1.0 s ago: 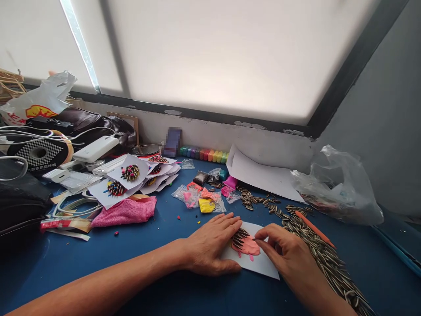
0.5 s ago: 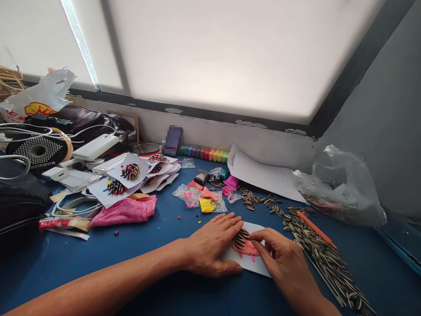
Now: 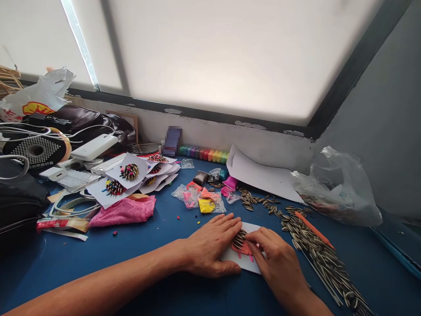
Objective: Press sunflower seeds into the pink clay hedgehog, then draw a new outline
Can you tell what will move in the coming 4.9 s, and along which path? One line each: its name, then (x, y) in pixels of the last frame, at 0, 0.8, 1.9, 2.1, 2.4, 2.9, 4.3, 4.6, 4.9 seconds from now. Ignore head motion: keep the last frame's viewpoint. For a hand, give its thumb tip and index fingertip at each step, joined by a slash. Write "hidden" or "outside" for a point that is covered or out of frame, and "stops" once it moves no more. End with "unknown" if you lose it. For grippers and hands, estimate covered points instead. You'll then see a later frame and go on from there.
striped sunflower seed: hidden hidden hidden hidden (259, 215) (260, 216) (256, 246) (253, 243) (251, 241)
right hand: (250, 237)/(245, 245) (249, 237)/(246, 244) (255, 208)/(253, 211) (263, 212)/(259, 215) (270, 216)/(264, 217) (271, 216)/(264, 217) (263, 247)/(256, 250) (262, 246)/(254, 247) (258, 244)/(253, 246)

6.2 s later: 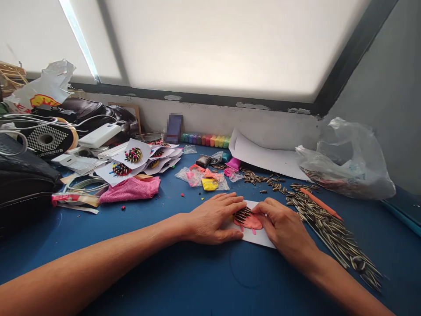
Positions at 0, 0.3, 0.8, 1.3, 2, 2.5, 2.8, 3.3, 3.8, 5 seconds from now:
striped sunflower seed: hidden hidden hidden hidden (263, 205) (253, 213) (252, 213) (251, 214) hidden hidden
right hand: (257, 212)/(251, 218) (264, 207)/(259, 211) (266, 191)/(260, 191) (274, 189)/(268, 190) (267, 206)/(259, 210) (260, 215)/(255, 219) (259, 215)/(256, 221) (255, 214)/(256, 224) (261, 210)/(261, 218) (266, 178)/(259, 176)

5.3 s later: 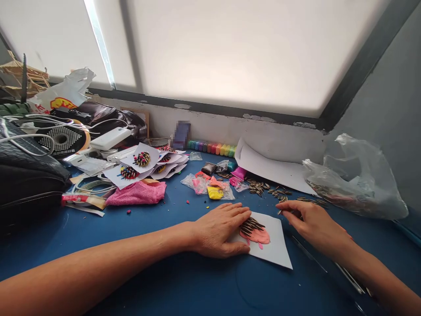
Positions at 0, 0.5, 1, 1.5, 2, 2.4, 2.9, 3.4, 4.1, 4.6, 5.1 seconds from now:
striped sunflower seed: (280, 212) (273, 226) (265, 230) (258, 228) (257, 229) (255, 229) hidden hidden hidden hidden hidden
striped sunflower seed: hidden hidden hidden hidden hidden hidden hidden hidden (269, 193) (268, 224) (256, 232)
left hand: (251, 254)/(253, 215) (250, 253)/(254, 213) (249, 254)/(258, 218) (250, 254)/(258, 220) (250, 254)/(257, 219) (250, 254)/(258, 221) (251, 253)/(259, 221) (251, 253)/(260, 222) (250, 253)/(258, 219) (250, 253)/(257, 216) (252, 256)/(257, 216)
right hand: (281, 207)/(274, 208) (277, 228)/(266, 232) (273, 231)/(266, 235) (264, 229)/(260, 235) (263, 228)/(261, 237) (260, 229)/(258, 238) (269, 223)/(265, 229) (265, 190)/(261, 192) (273, 194)/(267, 198) (273, 226)/(263, 227) (264, 233)/(256, 239)

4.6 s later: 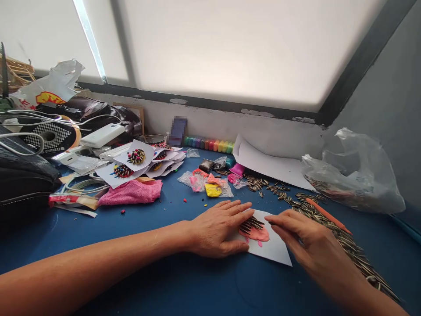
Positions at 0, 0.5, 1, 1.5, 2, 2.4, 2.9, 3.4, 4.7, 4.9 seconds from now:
striped sunflower seed: (268, 222) (256, 230) (255, 228) hidden hidden hidden hidden hidden hidden hidden
striped sunflower seed: hidden hidden hidden hidden hidden hidden hidden (273, 191) (276, 226) (267, 233)
right hand: (273, 224)/(263, 225) (265, 232)/(256, 237) (263, 229)/(256, 235) (260, 227)/(257, 238) (260, 225)/(259, 235) (280, 210)/(277, 214) (264, 193)/(259, 195) (279, 197)/(275, 200) (278, 226)/(268, 226) (273, 232)/(272, 241)

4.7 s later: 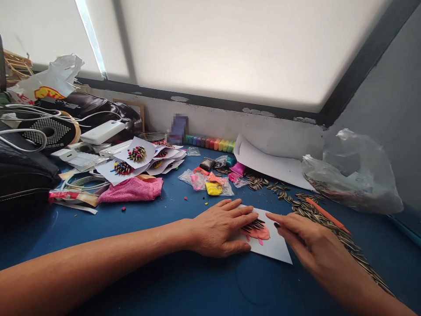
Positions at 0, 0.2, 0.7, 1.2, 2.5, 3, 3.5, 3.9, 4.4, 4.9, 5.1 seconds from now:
striped sunflower seed: (276, 225) (268, 232) (260, 227) (259, 227) hidden hidden hidden hidden hidden hidden hidden
striped sunflower seed: hidden hidden hidden hidden hidden hidden hidden hidden (280, 215) (268, 231) (260, 233)
left hand: (252, 253)/(261, 218) (252, 253)/(261, 218) (252, 254)/(260, 218) (252, 253)/(261, 220) (253, 253)/(258, 213) (252, 253)/(254, 210) stops
right hand: (279, 225)/(269, 225) (273, 231)/(273, 240) (266, 227)/(262, 234) (264, 227)/(261, 237) (281, 196)/(276, 199) (256, 185)/(258, 180) unknown

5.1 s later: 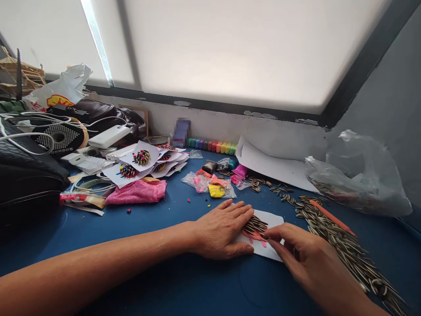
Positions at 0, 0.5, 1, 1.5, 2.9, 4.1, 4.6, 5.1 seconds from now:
right hand: (272, 236)/(262, 240) (265, 232)/(261, 241) (267, 233)/(259, 239) (264, 232)/(259, 241) (276, 216)/(279, 224) (249, 186)/(249, 180) (240, 183)/(238, 175) (237, 180)/(237, 174)

